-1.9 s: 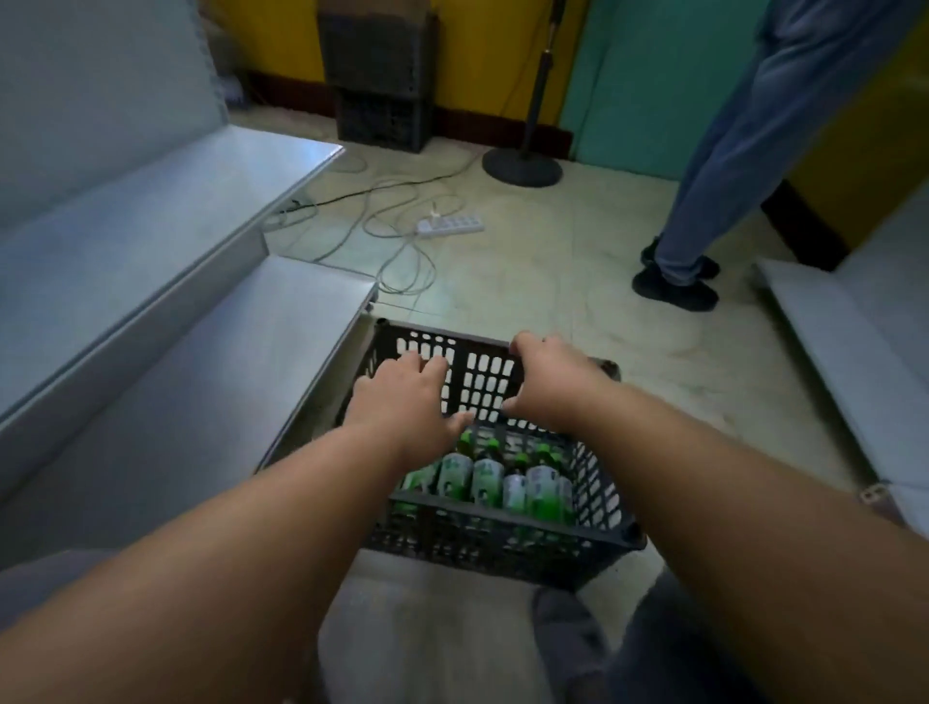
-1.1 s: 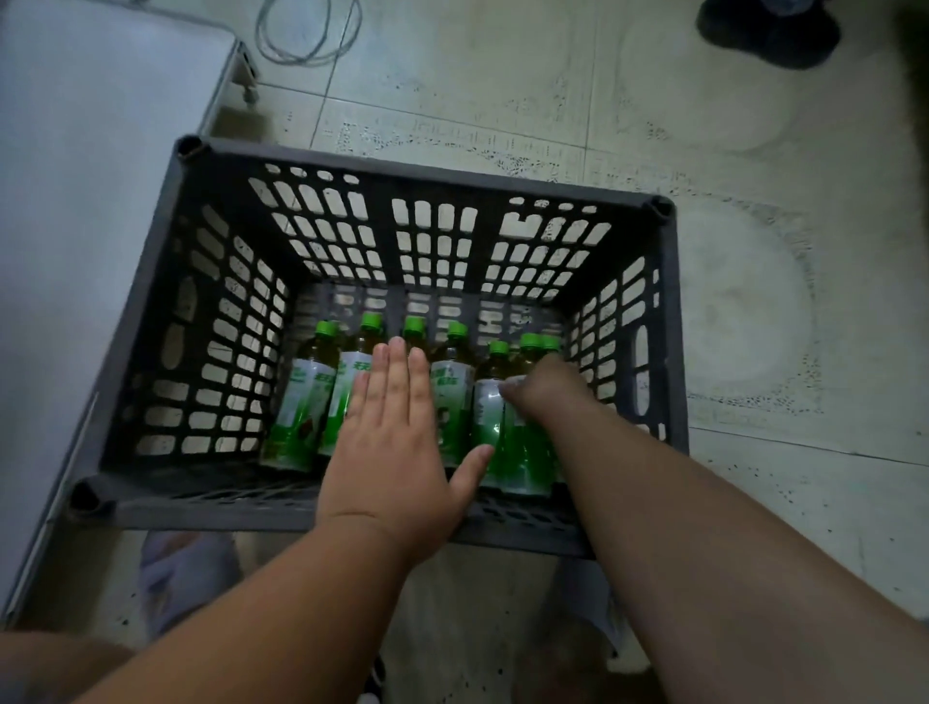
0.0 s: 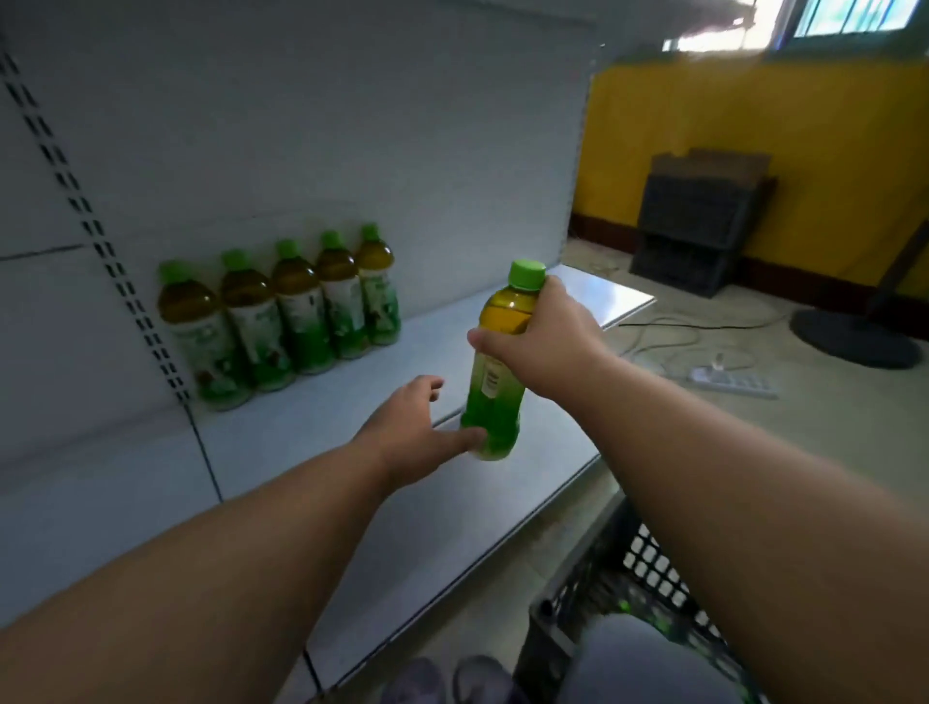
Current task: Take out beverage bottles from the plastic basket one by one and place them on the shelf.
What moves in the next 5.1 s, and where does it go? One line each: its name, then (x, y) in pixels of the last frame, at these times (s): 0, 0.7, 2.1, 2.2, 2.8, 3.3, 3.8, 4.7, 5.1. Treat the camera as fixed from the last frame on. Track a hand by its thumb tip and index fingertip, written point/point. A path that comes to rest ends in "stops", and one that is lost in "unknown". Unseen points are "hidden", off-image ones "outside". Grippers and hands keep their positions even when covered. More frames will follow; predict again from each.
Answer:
green tea bottle: (502, 363) (443, 285) (411, 274) stops
green tea bottle: (651, 647) (651, 647) (651, 647) (651, 647) (651, 647) (651, 647) (625, 646) (706, 568) (556, 432)
left hand: (488, 429)/(446, 375) (457, 352)/(411, 335) (452, 365)/(419, 336) (460, 375)/(436, 339) (640, 557)/(611, 493) (674, 628)/(643, 535) (675, 631)/(631, 551) (683, 626)/(635, 530) (539, 509)/(496, 432)
right hand: (466, 329)/(517, 297) (420, 280)/(446, 256) (461, 341)/(474, 304) (479, 359)/(489, 318) (651, 568)/(669, 513) (673, 625)/(699, 604) (622, 626)/(643, 632) (680, 561)/(708, 542) (532, 424)/(556, 377)

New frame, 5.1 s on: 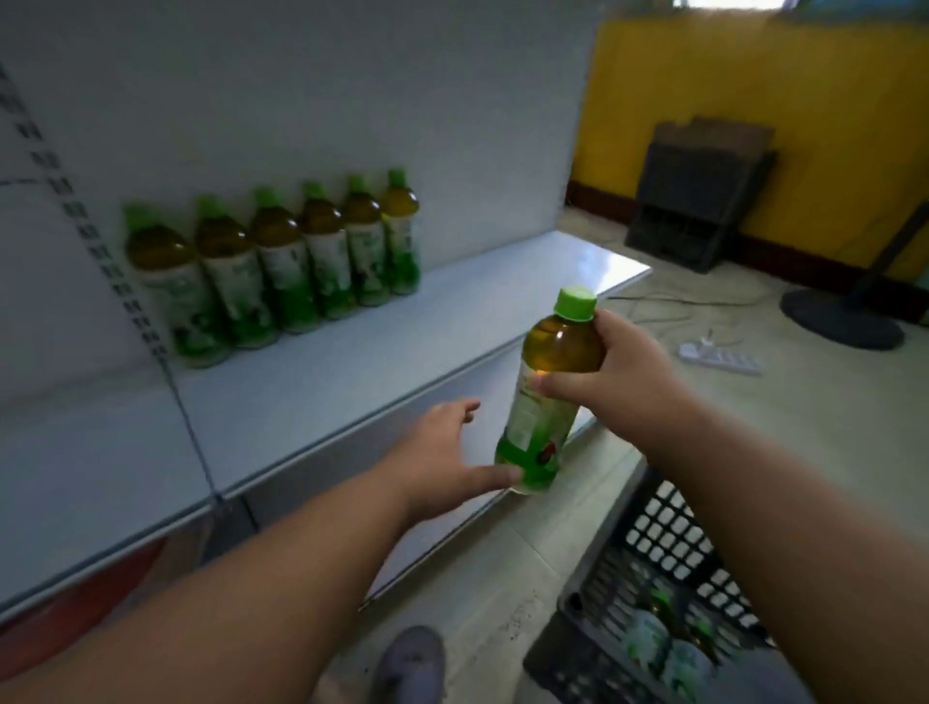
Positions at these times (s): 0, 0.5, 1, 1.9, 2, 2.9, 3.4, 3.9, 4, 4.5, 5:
green tea bottle: (549, 392) (267, 306) (227, 303) (206, 304) stops
green tea bottle: (644, 638) (644, 638) (644, 638) (644, 638) (644, 638) (644, 638) (640, 636) (704, 557) (732, 499) (454, 373) (302, 311)
left hand: (526, 473)/(484, 395) (310, 406)/(238, 355) (278, 392)/(195, 365) (339, 430)/(297, 380) (411, 458)/(371, 396) (667, 559)/(647, 488) (676, 558)/(639, 484) (691, 544)/(642, 478) (692, 526)/(645, 460) (485, 449)/(437, 394) (318, 397)/(250, 377)
right hand: (523, 386)/(549, 338) (243, 312)/(255, 266) (234, 343)/(252, 313) (364, 412)/(372, 347) (433, 448)/(444, 376) (675, 581)/(704, 585) (633, 596)/(662, 597) (672, 530)/(702, 518) (696, 468)/(728, 459) (402, 352)/(449, 289) (266, 314)/(286, 261)

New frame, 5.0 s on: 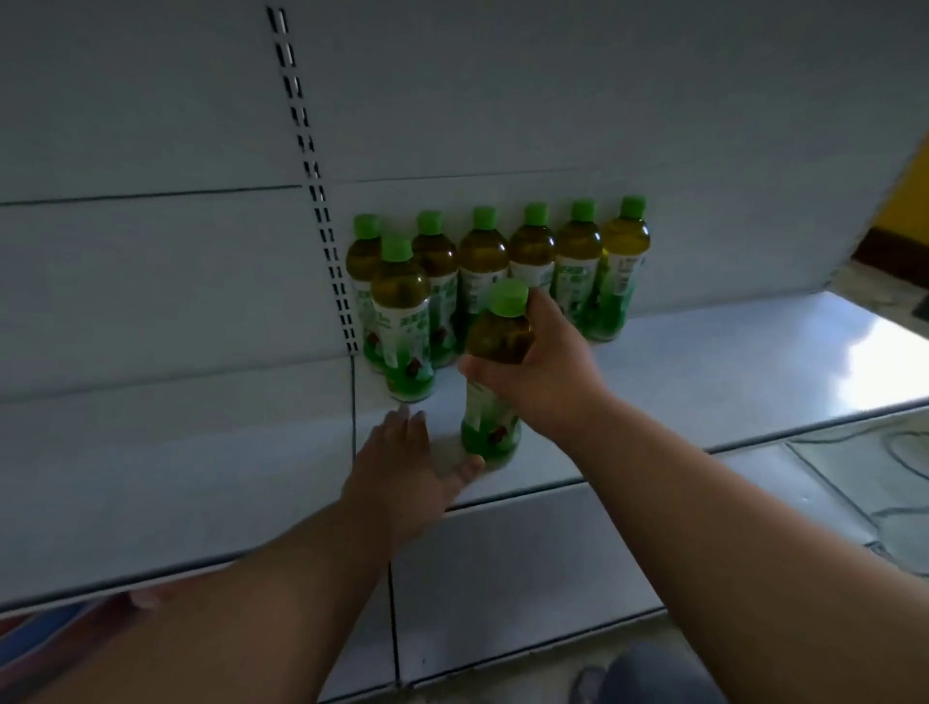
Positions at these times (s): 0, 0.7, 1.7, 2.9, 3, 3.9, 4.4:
green tea bottle: (496, 377) (458, 321) stops
green tea bottle: hidden hidden hidden outside outside outside (533, 392)
left hand: (481, 455)/(420, 403) (462, 453)/(415, 403) (645, 557)/(596, 436) outside outside outside/(859, 638) (562, 484)/(495, 402)
right hand: (455, 361)/(491, 303) (451, 365)/(477, 343) (699, 509)/(763, 445) outside outside outside (499, 397)/(529, 323)

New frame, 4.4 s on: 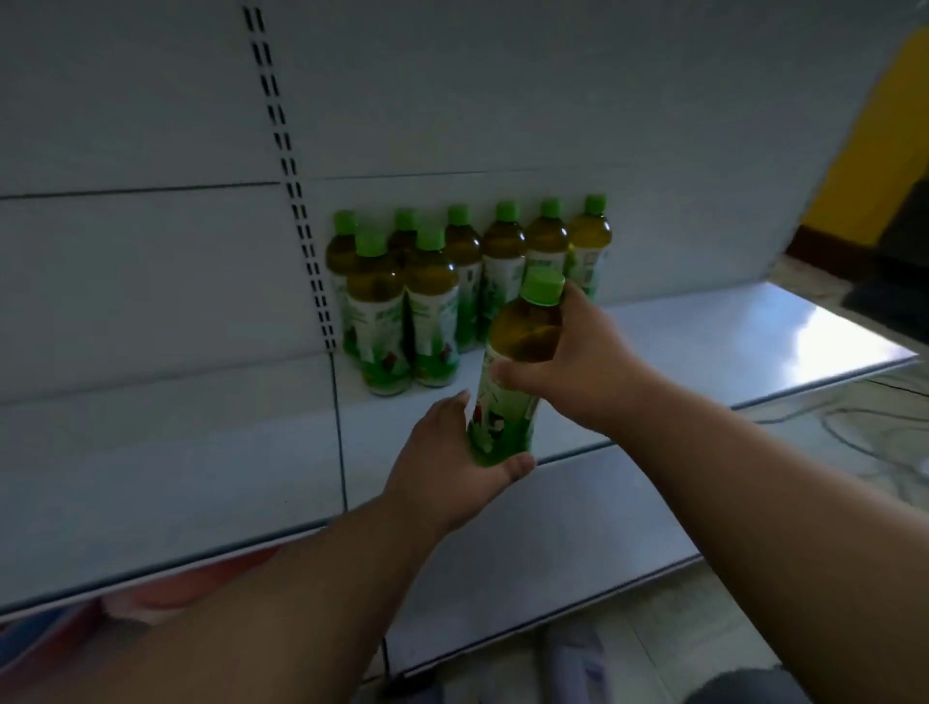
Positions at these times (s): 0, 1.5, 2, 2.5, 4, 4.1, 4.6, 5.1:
green tea bottle: (515, 370) (483, 301) stops
green tea bottle: outside outside outside outside (912, 488) (811, 425) (557, 331) (551, 328)
left hand: (545, 455)/(477, 387) (611, 451)/(568, 394) outside/(899, 623) outside (813, 578)/(744, 465) (735, 512)/(673, 417) (555, 420)/(487, 376) (551, 426)/(492, 381)
right hand: (484, 376)/(509, 307) (646, 434)/(675, 384) outside outside (832, 461)/(917, 403) (744, 402)/(818, 341) (530, 332)/(552, 281) (542, 354)/(568, 322)

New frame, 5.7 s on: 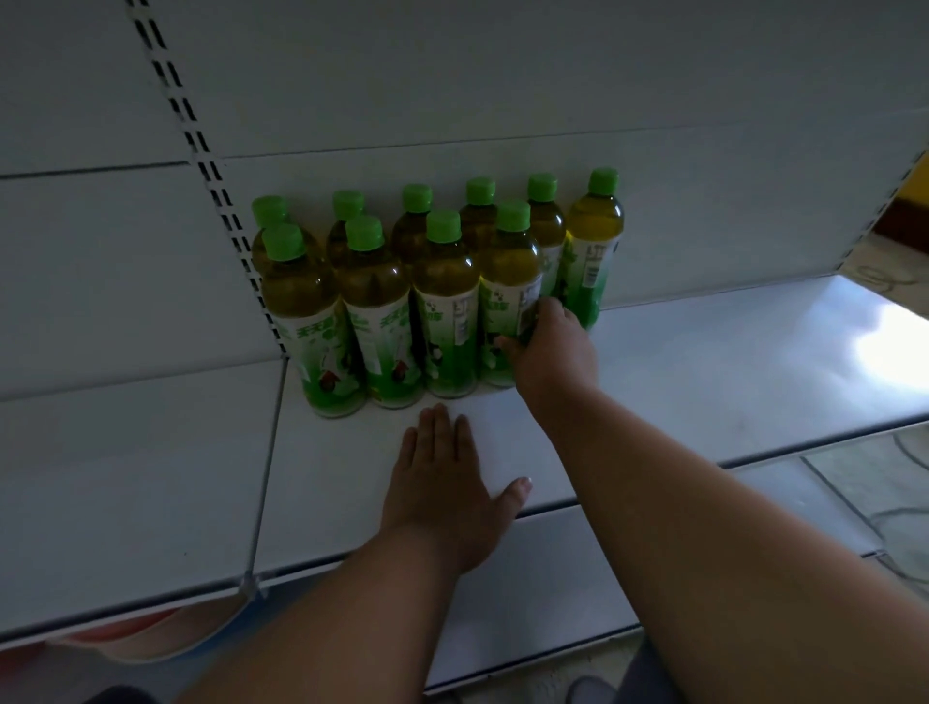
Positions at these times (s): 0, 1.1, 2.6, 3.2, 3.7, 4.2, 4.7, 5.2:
green tea bottle: outside outside outside outside (631, 340) (593, 318) (569, 286) (571, 292)
left hand: (520, 473)/(456, 406) outside outside outside/(799, 541) (604, 460)/(531, 385) (581, 443)/(518, 386) (580, 447)/(514, 387) (772, 537)/(708, 439)
right hand: (503, 339)/(528, 315) outside outside outside (586, 347)/(610, 269) (586, 367)/(605, 341) (565, 332)/(583, 310) (815, 558)/(865, 461)

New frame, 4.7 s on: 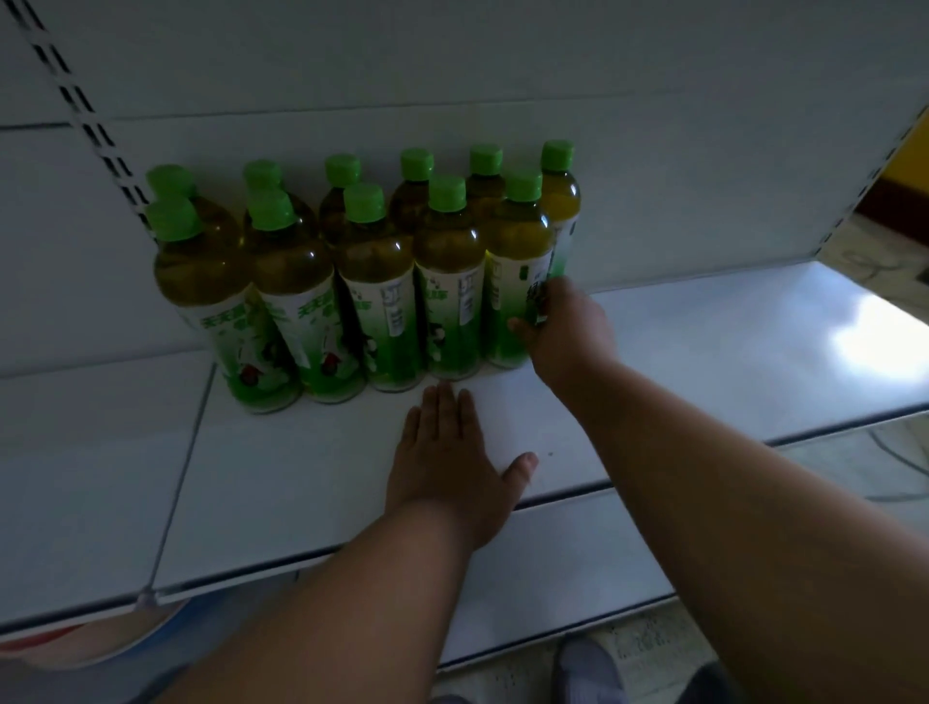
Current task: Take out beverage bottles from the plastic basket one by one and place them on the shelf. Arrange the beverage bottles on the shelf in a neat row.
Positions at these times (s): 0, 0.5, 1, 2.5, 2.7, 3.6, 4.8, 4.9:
green tea bottle: outside outside outside outside hidden (762, 414) (591, 263) (598, 262)
left hand: (525, 447)/(460, 380) (707, 556)/(650, 444) outside outside outside (676, 494)/(585, 378) (617, 428)/(538, 358) (614, 434)/(533, 363)
right hand: (515, 322)/(536, 298) (751, 580)/(813, 472) outside outside unknown

